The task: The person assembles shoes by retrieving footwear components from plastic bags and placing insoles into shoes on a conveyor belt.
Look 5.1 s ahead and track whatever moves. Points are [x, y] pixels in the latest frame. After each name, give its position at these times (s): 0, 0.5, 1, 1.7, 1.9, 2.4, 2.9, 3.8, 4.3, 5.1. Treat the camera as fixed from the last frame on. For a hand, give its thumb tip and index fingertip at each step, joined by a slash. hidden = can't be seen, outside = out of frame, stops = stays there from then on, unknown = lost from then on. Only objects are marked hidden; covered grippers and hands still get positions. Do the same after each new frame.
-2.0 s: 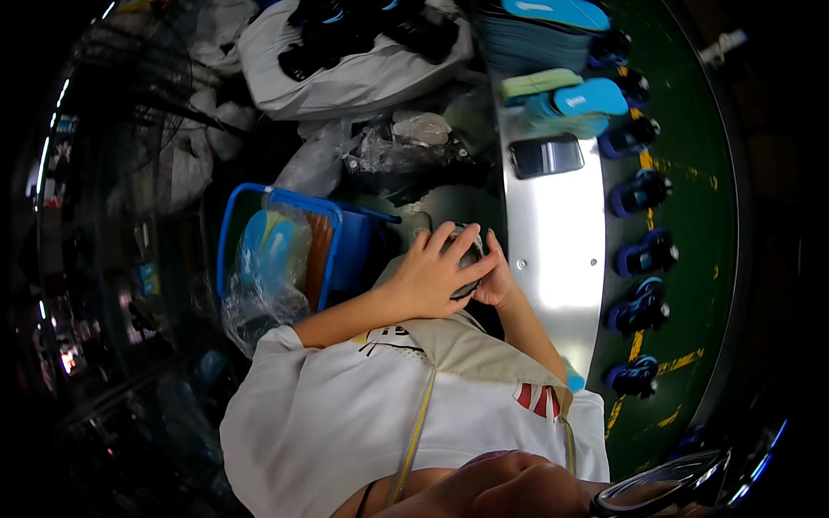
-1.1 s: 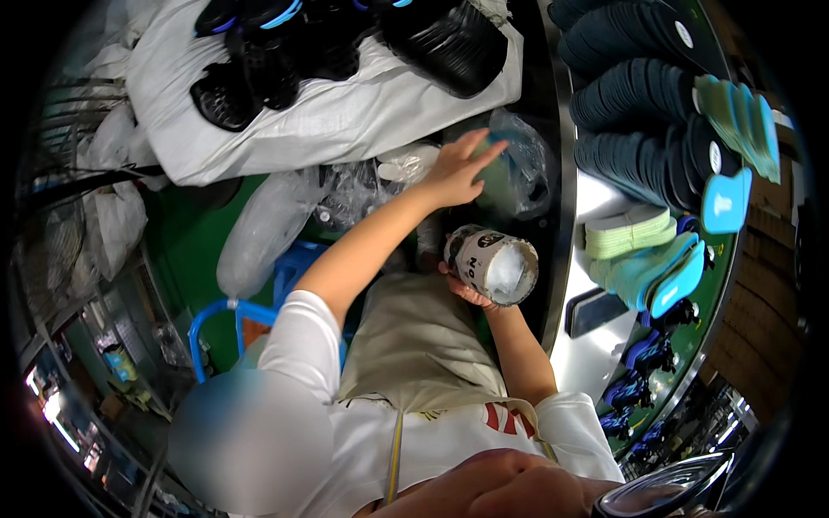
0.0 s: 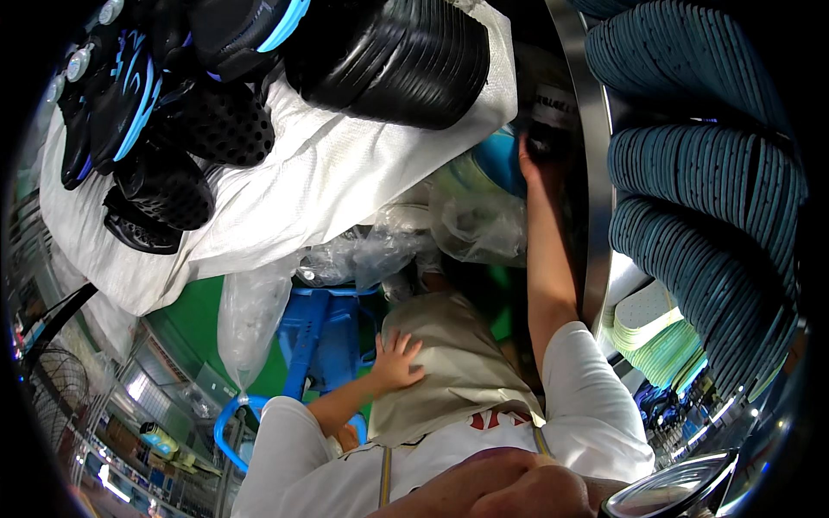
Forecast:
worn white glue can: [551, 119] [547, 117] hidden hidden hidden [591, 83] [545, 137] [536, 404] [578, 397] [552, 420]
left hand: [419, 372]/[421, 345] [427, 364]/[422, 346] [429, 358]/[425, 340] [431, 323]/[429, 304] [437, 327]/[433, 310] [437, 347]/[434, 328] [438, 362]/[436, 344] [555, 476]/[582, 460] [602, 427]/[606, 412] [637, 378]/[656, 368]
right hand: [571, 140]/[556, 125] [572, 124]/[564, 116] [535, 86]/[542, 80] [502, 76]/[509, 66] [542, 60]/[555, 54] [575, 84]/[595, 82] [567, 165]/[565, 158] [585, 446]/[536, 433] [566, 454]/[575, 451] [544, 452]/[556, 451]

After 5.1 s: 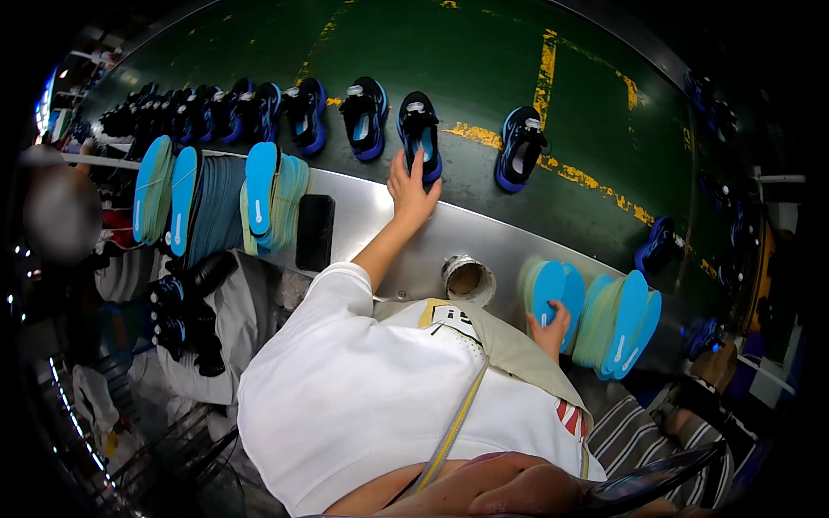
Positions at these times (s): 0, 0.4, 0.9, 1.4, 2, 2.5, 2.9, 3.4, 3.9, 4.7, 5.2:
black and blue sneaker: [418, 133] [455, 122] [491, 112] [493, 124] stops
black and blue sneaker: [521, 148] [521, 148] [521, 148] [557, 183] [558, 186] [559, 186] [558, 183] [559, 187] [557, 184] [655, 187] [695, 240]
blue insole: [548, 293] [551, 294] [569, 302] [594, 204] [566, 189] [572, 188] [569, 189] [566, 189] [562, 189] [663, 194] [695, 245]
left hand: [435, 181]/[422, 157] [466, 155]/[462, 146] [528, 145]/[530, 115] [573, 164]/[562, 163] [575, 164]/[564, 161] [575, 164]/[565, 153] [575, 161]/[564, 162] [570, 152]/[565, 141] [563, 171]/[568, 157] [652, 163]/[654, 159] [585, 188]/[580, 191]
right hand: [529, 316]/[552, 302] [533, 319]/[554, 307] [549, 323]/[568, 315] [582, 228]/[584, 231] [561, 205]/[564, 203] [574, 216]/[574, 213] [557, 200]/[557, 201] [557, 205]/[558, 206] [554, 222]/[557, 220] [659, 229]/[657, 217] [683, 258]/[680, 258]

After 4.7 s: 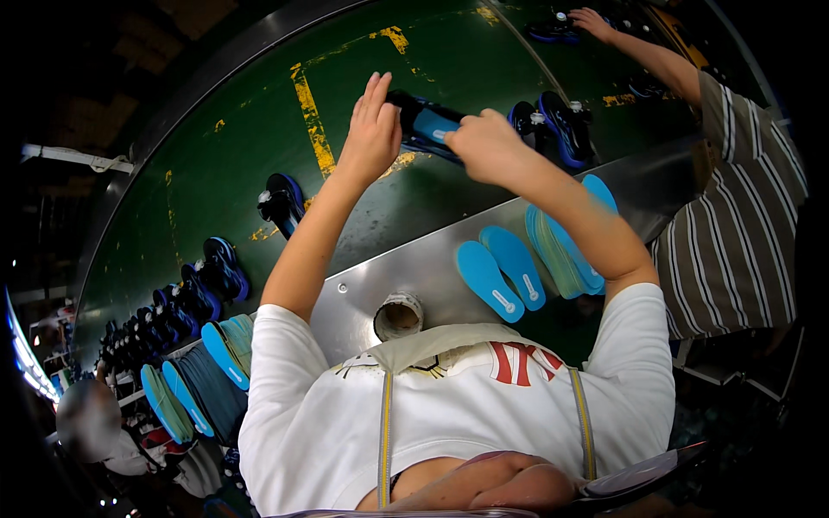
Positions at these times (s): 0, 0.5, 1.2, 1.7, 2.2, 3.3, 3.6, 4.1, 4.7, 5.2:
black and blue sneaker: [427, 127] [557, 103] [521, 126] stops
black and blue sneaker: [525, 123] [525, 123] [525, 123] [452, 132] [398, 175] [412, 174] [410, 173] [411, 170] stops
blue insole: [435, 127] [560, 108] [541, 123] [526, 133] stops
blue insole: [513, 265] [513, 265] [513, 265] [517, 251] [521, 235] [424, 175] [424, 180] hidden hidden [420, 180]
left hand: [396, 117]/[392, 113] [363, 202]/[358, 212] [386, 207]/[385, 202] [383, 211]/[374, 201] [395, 165]/[384, 144] [401, 151]/[400, 157] [395, 150]/[394, 159] [391, 150]/[395, 166] [391, 152]/[396, 166] [403, 159]/[388, 147]
right hand: [469, 157]/[459, 148] [561, 131]/[560, 133] [519, 145]/[525, 140] [448, 180]/[445, 169] [522, 243]/[526, 220] [427, 187]/[428, 180] [434, 199]/[440, 186] [422, 188]/[426, 185] [420, 192]/[424, 189] [430, 209]/[442, 204]

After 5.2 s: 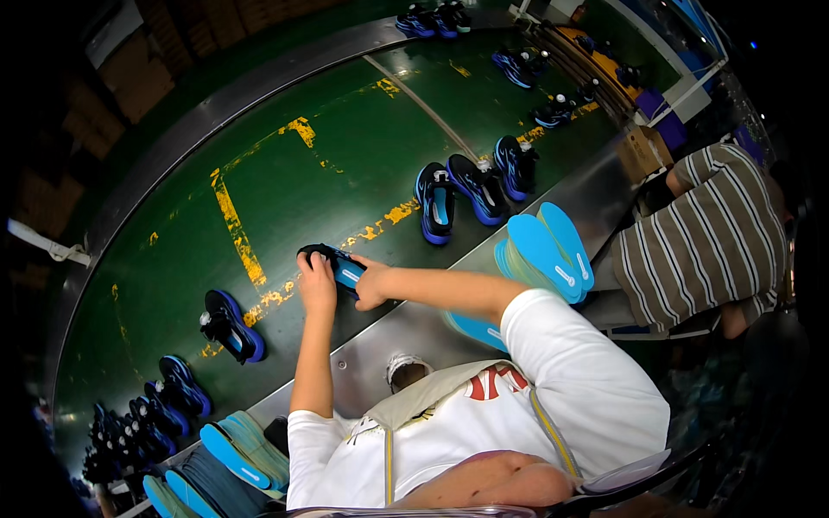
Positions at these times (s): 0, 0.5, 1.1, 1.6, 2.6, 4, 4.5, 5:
worn white glue can: [408, 373] [408, 373] [408, 373] [406, 353] [458, 371] stops
black and blue sneaker: [339, 269] [335, 274] [322, 287] stops
stack of blue and green insoles: hidden hidden hidden hidden outside outside outside [473, 508]
clear plastic bag: hidden hidden hidden hidden outside outside outside [493, 511]
left hand: [326, 261]/[310, 252] [312, 261]/[305, 259] [332, 285]/[329, 290] [434, 361]/[437, 346] [491, 440]/[488, 443] outside outside outside
right hand: [362, 305]/[373, 296] [430, 327]/[424, 297] [472, 337]/[477, 304] [476, 328]/[480, 296] [462, 311]/[453, 281] [500, 514]/outside [502, 510]/[494, 512] [482, 502]/[472, 498]

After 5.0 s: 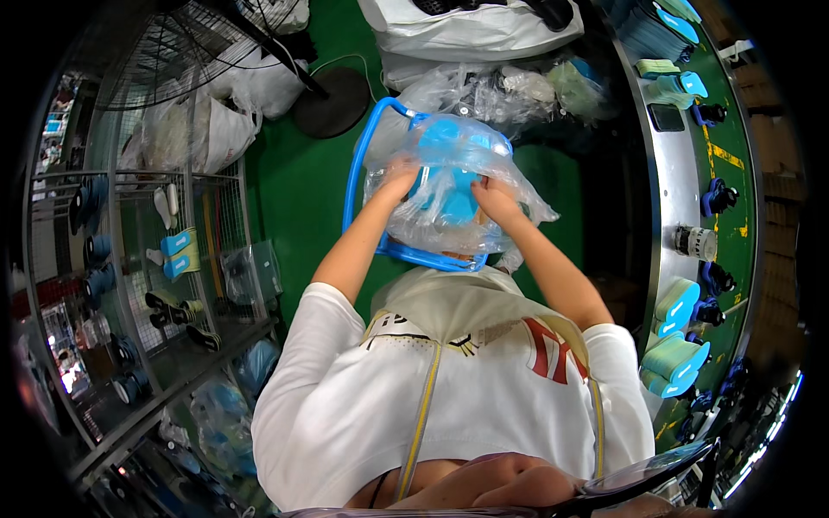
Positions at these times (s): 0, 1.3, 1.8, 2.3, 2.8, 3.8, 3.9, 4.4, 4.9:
stack of blue and green insoles: [435, 166] [437, 179] [438, 194] [394, 80] [477, 173] [473, 79] [460, 100] [414, 46] [447, 93]
stack of blue and green insoles: [471, 168] [471, 177] [488, 182] [509, 216] [659, 123] [628, 244] [635, 244] [580, 275] [647, 360]
clear plastic bag: [453, 188] [449, 196] [467, 195] [465, 152] [570, 191] [561, 194] [565, 204] [540, 162] [527, 186]
left hand: [423, 167]/[417, 160] [424, 172]/[428, 184] [441, 208]/[441, 191] [390, 94]/[408, 85] [436, 227]/[499, 183] [510, 113]/[495, 76] [500, 129]/[504, 107] [461, 75]/[402, 37] [491, 117]/[470, 86]
right hand: [473, 184]/[480, 176] [467, 194]/[465, 183] [484, 210]/[481, 190] [530, 286]/[538, 193] [678, 140]/[655, 108] [648, 284]/[643, 247] [651, 284]/[647, 251] [611, 293]/[599, 261] [645, 382]/[641, 336]

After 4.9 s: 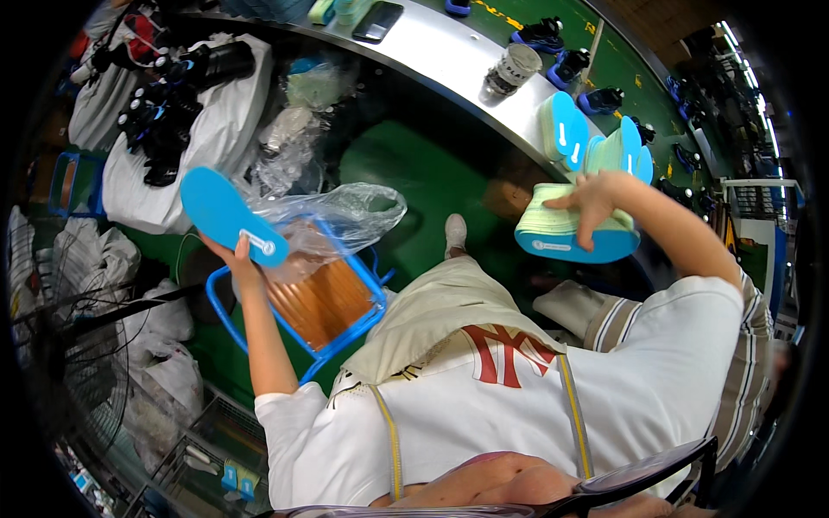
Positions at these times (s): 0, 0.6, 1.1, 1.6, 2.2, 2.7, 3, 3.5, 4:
stack of blue and green insoles: [233, 216] [326, 305] [428, 237] [530, 176] [535, 172] [595, 165] [595, 165] hidden hidden
stack of blue and green insoles: [575, 227] [611, 180] [600, 170] [614, 164] [621, 168] hidden hidden hidden hidden
clear plastic bag: [330, 223] [416, 202] [449, 148] [538, 136] [536, 164] [447, 171] [362, 174] [366, 250] [249, 229]
large bag stuffed with plastic: [246, 234] [246, 234] [246, 234] [246, 234] [246, 234] [246, 234] [246, 234] [255, 247] [262, 242]
left hand: [242, 232]/[214, 226] [373, 262]/[363, 243] [497, 173]/[493, 167] [602, 133]/[566, 121] [528, 183]/[526, 169] [396, 200]/[411, 198] [381, 234]/[363, 242] [381, 276]/[385, 277] [256, 263]/[261, 254]
right hand: [592, 251]/[551, 208] [625, 165]/[589, 182] [625, 158]/[592, 162] [626, 166]/[630, 130] [591, 149]/[596, 124] [534, 152]/[514, 116] [401, 185]/[393, 199] [247, 186]/[244, 181] [268, 186]/[274, 187]

